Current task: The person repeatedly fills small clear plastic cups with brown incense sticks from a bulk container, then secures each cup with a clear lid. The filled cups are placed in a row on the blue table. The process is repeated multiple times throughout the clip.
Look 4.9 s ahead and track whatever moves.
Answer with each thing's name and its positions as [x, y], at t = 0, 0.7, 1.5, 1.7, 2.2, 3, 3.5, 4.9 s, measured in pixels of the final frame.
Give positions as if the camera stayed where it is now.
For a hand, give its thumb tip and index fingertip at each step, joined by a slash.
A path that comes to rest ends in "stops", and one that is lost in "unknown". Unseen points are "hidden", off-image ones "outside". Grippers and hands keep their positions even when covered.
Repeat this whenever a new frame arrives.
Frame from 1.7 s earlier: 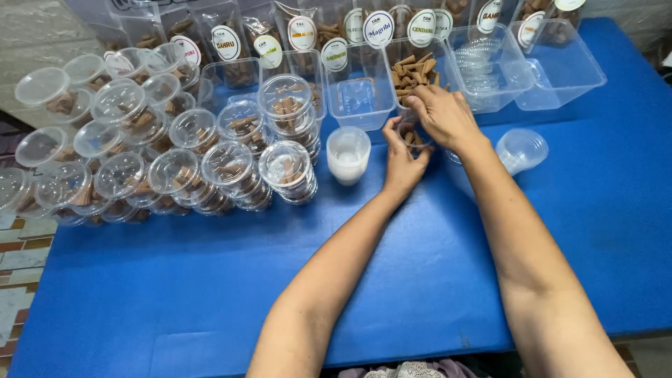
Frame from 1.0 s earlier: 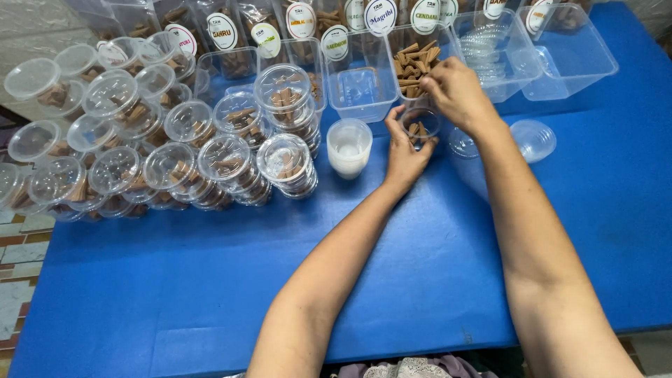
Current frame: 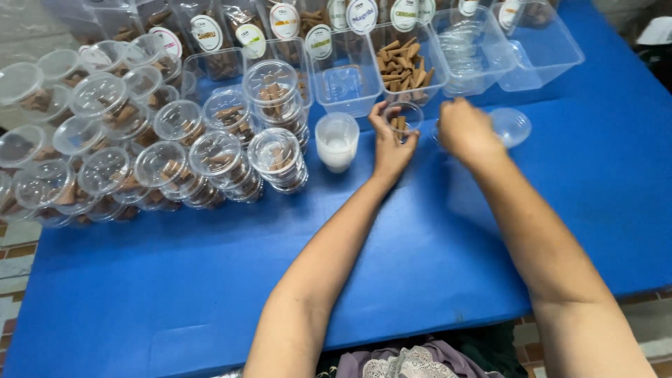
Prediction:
small clear plastic cup: [402, 122] [402, 123] [423, 123] [421, 125] [415, 132] [422, 133] [420, 136] [434, 129]
round clear plastic lid: [441, 134] [446, 127] [433, 120] [426, 122] [419, 130] [426, 130] [424, 133] [438, 126]
left hand: [416, 133]/[384, 103] [419, 133]/[390, 107] [414, 123]/[420, 99] [405, 119]/[412, 104] [403, 116]/[415, 110] [412, 123]/[399, 106] [406, 117]/[410, 116] [423, 126]/[419, 113]
right hand: [445, 123]/[449, 121] [435, 137]/[448, 114] [420, 129]/[438, 90] [422, 127]/[433, 97] [431, 119]/[428, 117] [433, 120]/[424, 115] [430, 121]/[432, 105] [445, 113]/[449, 107]

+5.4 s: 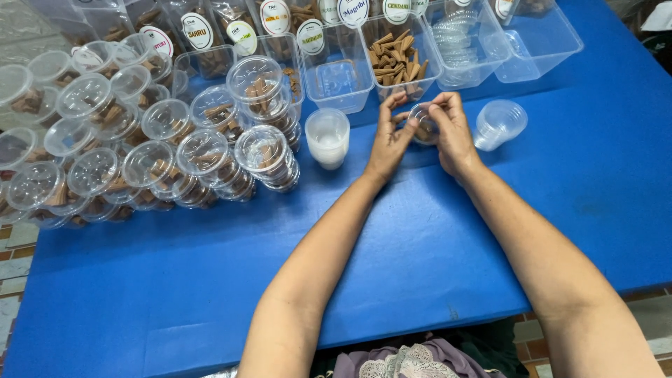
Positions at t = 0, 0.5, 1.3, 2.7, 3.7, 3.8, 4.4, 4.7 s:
small clear plastic cup: [424, 125] [417, 132] [424, 126] [422, 124] [416, 137] [419, 132] [420, 131] [422, 126]
round clear plastic lid: [425, 121] [417, 128] [425, 121] [422, 119] [416, 133] [419, 128] [420, 127] [421, 122]
left hand: [415, 119]/[402, 93] [404, 115]/[416, 107] [419, 124]/[404, 102] [408, 115]/[409, 105] [408, 117]/[412, 110] [411, 118]/[402, 101] [410, 116]/[410, 103] [410, 117]/[407, 109]
right hand: [431, 106]/[434, 101] [421, 114]/[425, 109] [433, 106]/[435, 102] [431, 107]/[433, 98] [419, 116]/[422, 115] [427, 110]/[429, 109] [427, 110]/[429, 107] [430, 107]/[434, 104]

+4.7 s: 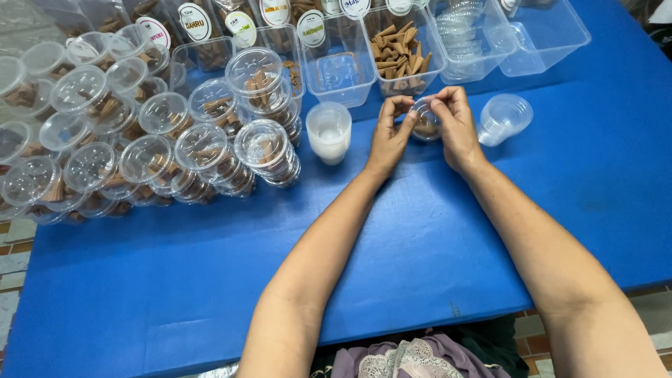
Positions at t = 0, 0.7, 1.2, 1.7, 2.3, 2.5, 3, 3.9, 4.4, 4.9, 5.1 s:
small clear plastic cup: [425, 121] [416, 124] [428, 117] [430, 113] [422, 124] [431, 115] [424, 114] [413, 107] [453, 84] [573, 77] [559, 85]
round clear plastic lid: [425, 117] [416, 119] [429, 113] [431, 110] [422, 120] [433, 111] [425, 111] [414, 104] [455, 79] [578, 69] [563, 79]
left hand: [413, 111]/[410, 102] [404, 107]/[410, 99] [417, 113]/[411, 100] [430, 124]/[409, 89] [409, 106]/[422, 96] [424, 121]/[415, 91] [410, 110]/[409, 84] [394, 98]/[395, 87] [421, 110]/[410, 77] [443, 135]/[438, 103] [445, 141]/[445, 109]
right hand: [434, 101]/[438, 97] [428, 108]/[433, 102] [441, 99]/[443, 95] [438, 100]/[443, 92] [424, 108]/[429, 99] [438, 99]/[442, 92] [424, 106]/[428, 89] [423, 105]/[432, 86] [461, 78]/[471, 58] [582, 69]/[591, 67] [568, 76]/[577, 75]

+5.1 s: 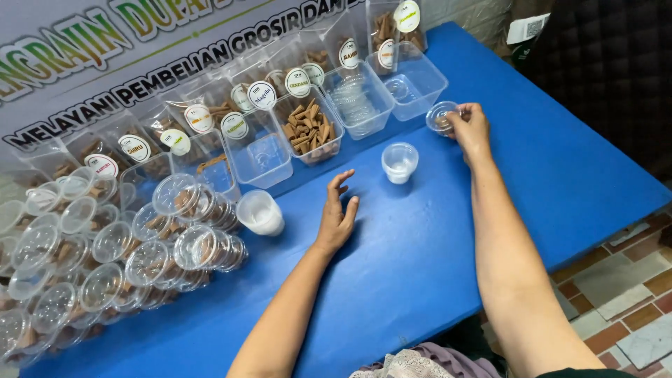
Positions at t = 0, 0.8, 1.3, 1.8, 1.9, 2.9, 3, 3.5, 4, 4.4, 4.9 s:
small clear plastic cup: [399, 161] [399, 161] [402, 158] [397, 157] [397, 158] [326, 184] [317, 182] [310, 176] [308, 176] stops
left hand: [355, 198]/[347, 173] [342, 189]/[328, 168] [322, 184]/[309, 166] [324, 184]/[313, 167] [324, 184]/[313, 167] [350, 194]/[323, 163] [341, 188]/[309, 167] [330, 183]/[296, 168] stops
right hand: [448, 112]/[456, 108] [465, 102]/[474, 92] [403, 149]/[407, 138] [402, 146]/[407, 140] [402, 145]/[407, 141] [333, 172]/[332, 165] [327, 167]/[325, 158] [296, 153]/[293, 128] [304, 152]/[298, 135] [297, 150]/[291, 133] [299, 124]/[297, 115]

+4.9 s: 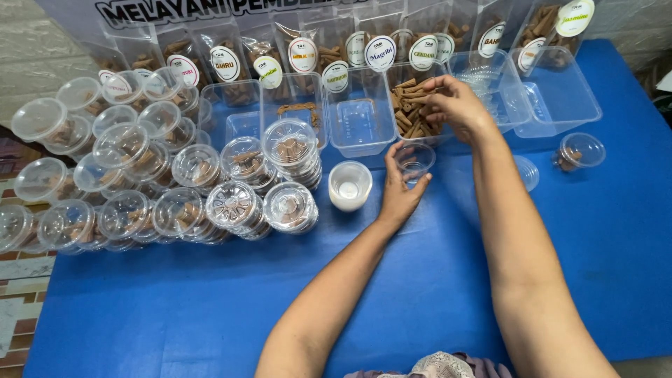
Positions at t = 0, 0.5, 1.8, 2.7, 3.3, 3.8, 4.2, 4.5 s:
small clear plastic cup: [414, 161] [416, 162] [426, 174] stops
handful of brown incense cones: [426, 108] [443, 126] [426, 173] [431, 169] stops
round clear plastic lid: hidden hidden hidden hidden [516, 58] [434, 164] stops
left hand: [431, 176]/[401, 142] [434, 178]/[405, 143] [442, 185]/[420, 148] [448, 186]/[427, 150] [444, 184]/[421, 146] [446, 190]/[422, 146] [431, 169]/[425, 151] [420, 163]/[424, 151]
right hand: [424, 99]/[423, 88] [455, 123]/[444, 111] [423, 171]/[423, 164] [504, 78]/[488, 71] [515, 71]/[520, 62] [455, 166]/[455, 154] [449, 164]/[451, 153] [448, 163]/[446, 157]

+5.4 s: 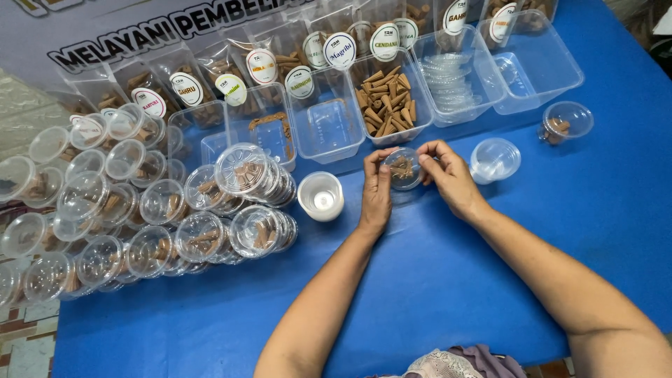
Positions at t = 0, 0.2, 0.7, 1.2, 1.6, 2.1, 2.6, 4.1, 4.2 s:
round clear plastic lid: [403, 167] [409, 173] [407, 173] [413, 169] [411, 164] [412, 162] [416, 160] [415, 168] [415, 168]
left hand: [384, 165]/[389, 152] [388, 165]/[402, 155] [388, 165]/[400, 156] [393, 169]/[397, 156] [396, 171]/[392, 156] [403, 172]/[396, 146] [411, 176]/[401, 146] [401, 172]/[399, 156] [399, 170]/[403, 158]

